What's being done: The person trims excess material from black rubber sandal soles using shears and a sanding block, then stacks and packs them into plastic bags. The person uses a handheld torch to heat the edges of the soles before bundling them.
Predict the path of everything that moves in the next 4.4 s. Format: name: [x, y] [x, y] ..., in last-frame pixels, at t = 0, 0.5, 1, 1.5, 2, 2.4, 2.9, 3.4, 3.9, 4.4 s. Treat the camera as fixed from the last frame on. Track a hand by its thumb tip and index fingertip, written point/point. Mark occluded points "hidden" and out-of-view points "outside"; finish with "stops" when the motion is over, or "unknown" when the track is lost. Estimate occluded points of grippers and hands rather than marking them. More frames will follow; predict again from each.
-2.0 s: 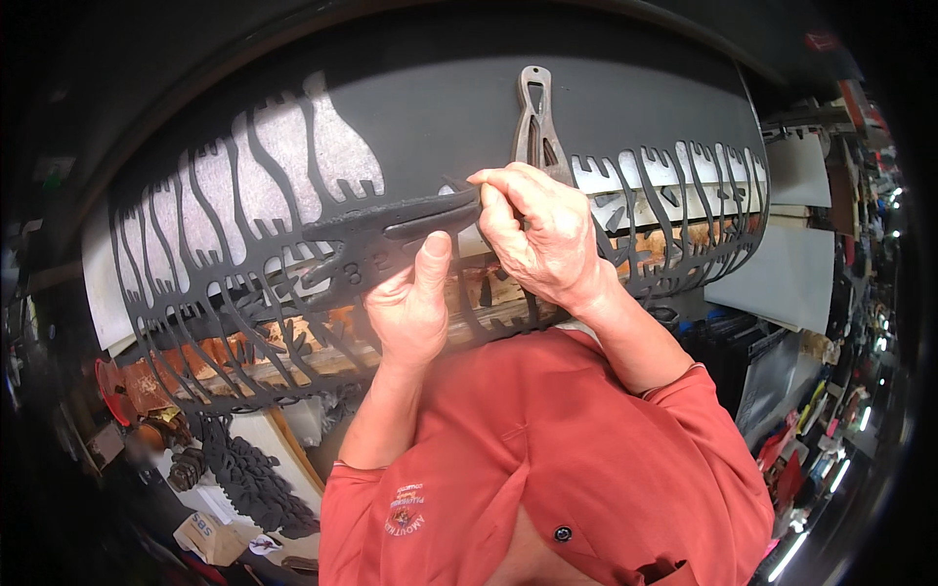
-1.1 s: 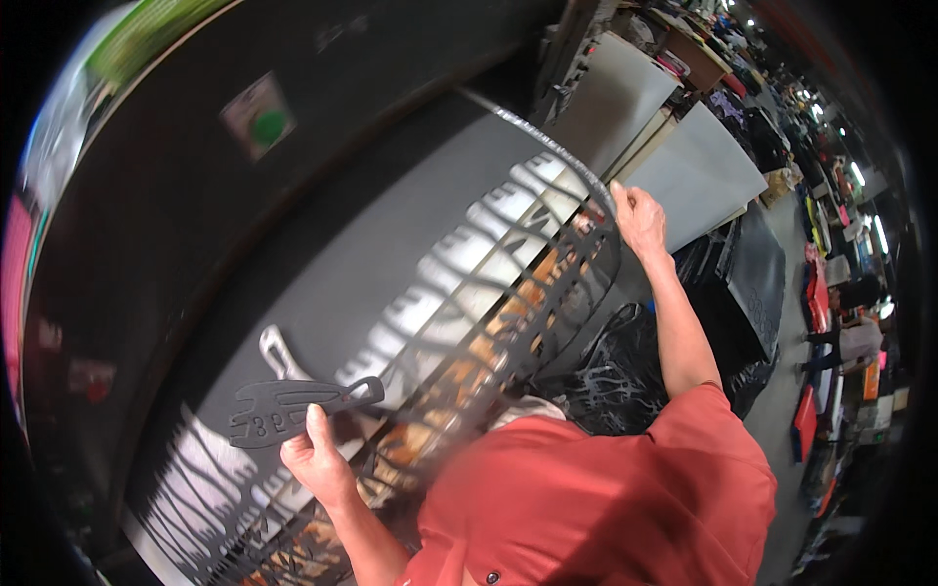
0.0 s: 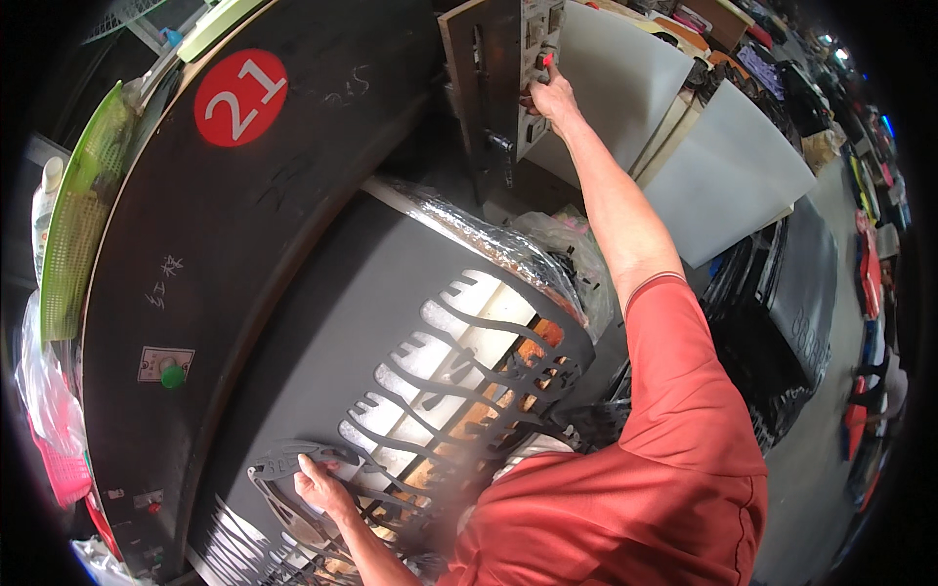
black rubber sole piece: [293, 460] [286, 423] [320, 556] outside outside outside outside hidden hidden hidden
clear plastic bag: hidden hidden hidden hidden hidden hidden hidden hidden outside [138, 580]
left hand: [296, 456]/[322, 467] [311, 420]/[335, 435] [333, 565]/[349, 558] outside outside outside outside outside outside outside
right hand: [533, 85]/[548, 60] [461, 191]/[453, 179] [356, 554]/[352, 548] outside outside outside outside outside outside [134, 571]/[129, 569]

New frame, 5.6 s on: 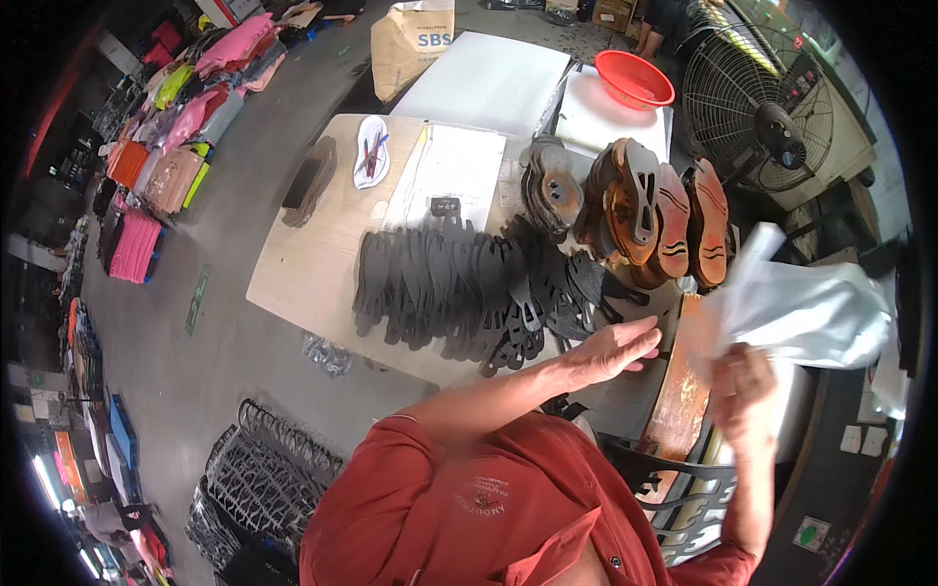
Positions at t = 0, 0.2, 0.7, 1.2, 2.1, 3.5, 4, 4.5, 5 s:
clear plastic bag: [791, 312] [671, 299] [551, 305] [358, 311] [311, 348] [340, 363] [317, 343] [316, 312] [312, 354]
left hand: [651, 333]/[654, 331] [631, 333]/[641, 321] [509, 375]/[524, 307] [303, 334]/[314, 284] [279, 365]/[254, 355] [308, 300]/[299, 291] [278, 346]/[283, 344] [300, 368]/[266, 354] [291, 341]/[279, 327]
right hand: [724, 375]/[722, 374] [588, 399]/[593, 390] [629, 272]/[605, 264] [432, 311]/[425, 308] [396, 308]/[401, 299] [403, 317]/[407, 312] [352, 303]/[354, 302] [373, 210]/[376, 210] [353, 317]/[341, 294]

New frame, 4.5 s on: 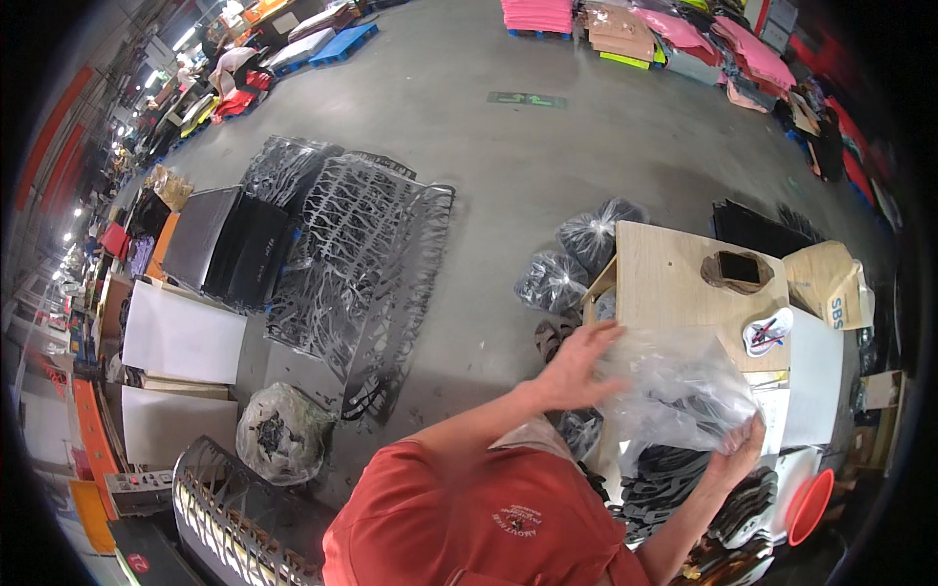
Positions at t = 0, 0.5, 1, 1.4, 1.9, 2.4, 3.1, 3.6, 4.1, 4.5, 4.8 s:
clear plastic bag: [682, 396] [646, 406] [658, 403] [640, 387] [673, 368] [662, 371] [656, 352] [663, 357] [667, 329] [685, 330] [679, 333]
left hand: [620, 382]/[620, 328] [642, 359]/[655, 343] [637, 349]/[637, 326] [628, 304]/[623, 298] [616, 337]/[619, 326] [598, 324]/[615, 309] [627, 299]/[634, 298] [640, 284]/[638, 292] [637, 272]/[634, 276] [683, 337]/[688, 331] [663, 333]/[674, 308]
right hand: [757, 417]/[756, 418] [683, 439]/[701, 421] [730, 428]/[740, 408] [665, 437]/[687, 408] [702, 423]/[720, 398] [716, 419]/[728, 399] [713, 397]/[724, 375] [712, 383]/[720, 367] [666, 371]/[666, 390] [669, 365]/[665, 385] [701, 359]/[703, 349]

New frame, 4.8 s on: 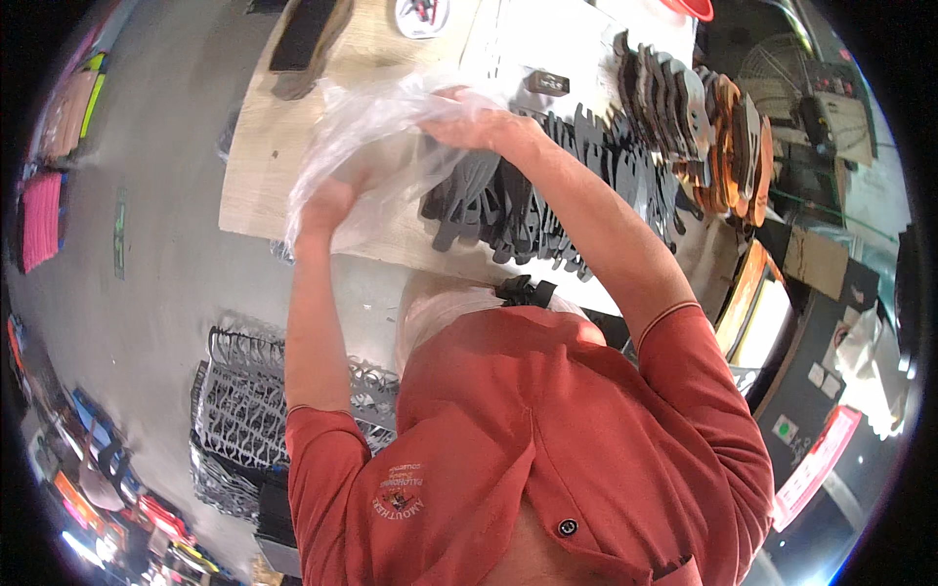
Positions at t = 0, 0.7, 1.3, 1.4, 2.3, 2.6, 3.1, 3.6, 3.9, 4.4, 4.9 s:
bunch of black rubber sole pieces: [469, 190] [469, 190] [515, 174] [518, 178] [550, 157] [554, 151] [552, 148] [532, 149] [538, 151] [548, 147] [564, 143]
left hand: [368, 172]/[339, 142] [339, 121]/[378, 114] [485, 184]/[453, 157] [493, 183]/[465, 154] [569, 200]/[492, 142] [547, 185]/[505, 138] [543, 194]/[521, 149] [504, 169]/[498, 143] [519, 173]/[502, 142] [530, 176]/[518, 141] [533, 179]/[527, 141]
right hand: [418, 129]/[405, 116] [565, 215]/[579, 190] [529, 206]/[567, 183] [530, 212]/[565, 190] [526, 228]/[585, 192] [508, 248]/[573, 200] [544, 219]/[570, 189] [580, 199]/[589, 184] [561, 205]/[572, 186] [568, 197]/[585, 171] [587, 185]/[625, 162]

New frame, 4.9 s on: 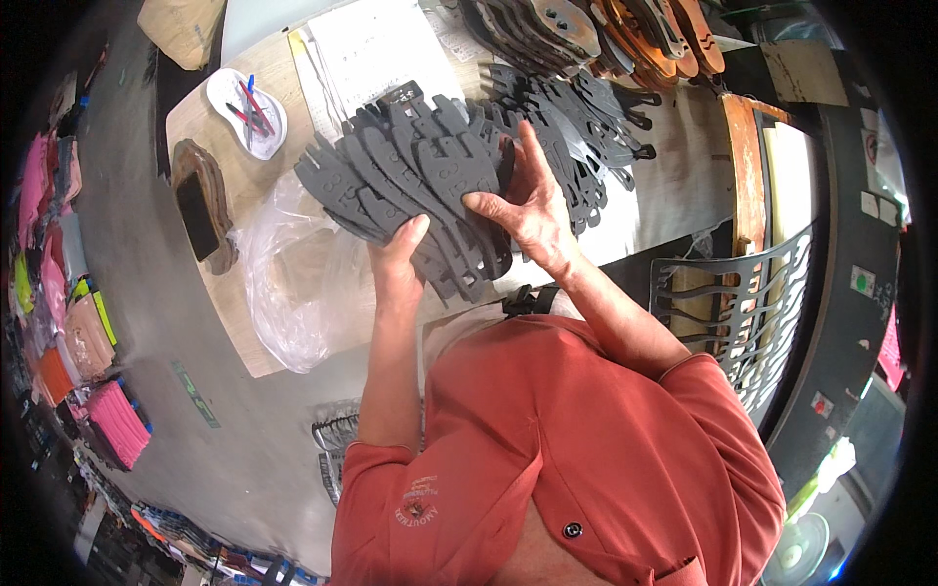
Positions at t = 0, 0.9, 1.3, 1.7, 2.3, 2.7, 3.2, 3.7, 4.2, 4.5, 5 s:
bunch of black rubber sole pieces: [410, 183] [444, 176] [454, 174] [544, 183] [635, 170] [644, 165] [650, 169] [571, 206] [435, 364] [419, 421] [498, 424]
green air gun with hose: hidden hidden hidden hidden hidden hidden hidden [875, 286] [657, 373] [630, 381] [571, 383]
left hand: [423, 220]/[402, 184] [483, 219]/[458, 179] [477, 230]/[475, 186] [537, 212]/[530, 174] [637, 196]/[632, 167] [644, 203]/[636, 164] [655, 217]/[644, 174] [592, 265]/[589, 210] [471, 390]/[452, 366] [450, 440]/[424, 417] [517, 441]/[461, 419]
right hand: [471, 194]/[510, 126] [513, 191]/[537, 149] [514, 193]/[534, 153] [620, 194]/[603, 148] unknown

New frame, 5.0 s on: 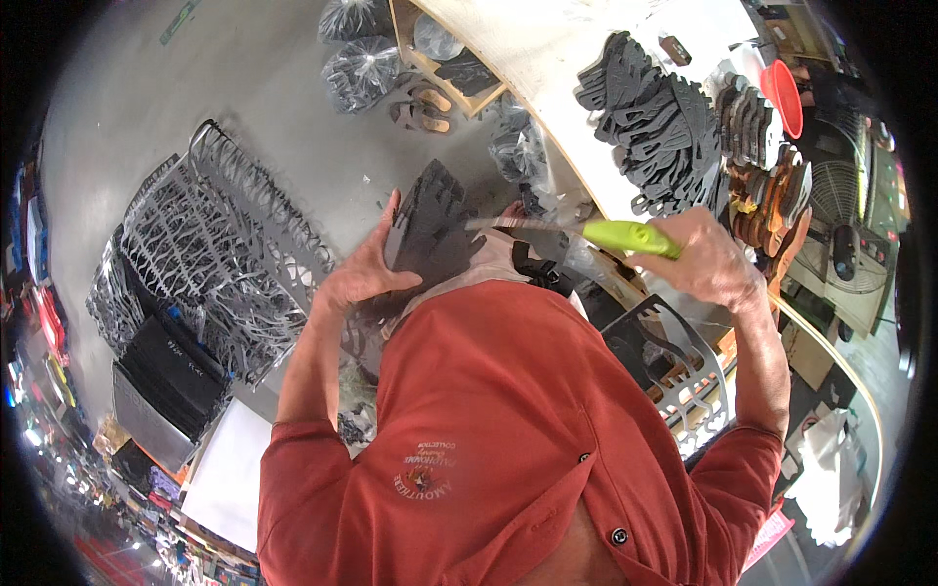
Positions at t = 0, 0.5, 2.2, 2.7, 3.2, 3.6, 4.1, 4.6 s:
bunch of black rubber sole pieces: [425, 242] [347, 187] [413, 191] [336, 141] [314, 135] [315, 159] [370, 204] [407, 215]
green air gun with hose: [627, 237] [603, 238] [606, 218] [604, 245] [602, 229] [628, 203] [670, 146] [648, 163]
left hand: [418, 280]/[400, 198] [344, 210]/[370, 197] [413, 233]/[400, 175] [301, 148]/[348, 104] [285, 156]/[330, 108] [308, 202]/[336, 147] [347, 257]/[352, 203] [391, 260]/[394, 195]
right hand: [635, 259]/[648, 238] [600, 264]/[611, 241] [613, 249]/[613, 227] [604, 263]/[607, 246] [600, 246]/[602, 228] [624, 230]/[616, 201] [663, 190]/[668, 184] [648, 208]/[656, 200]

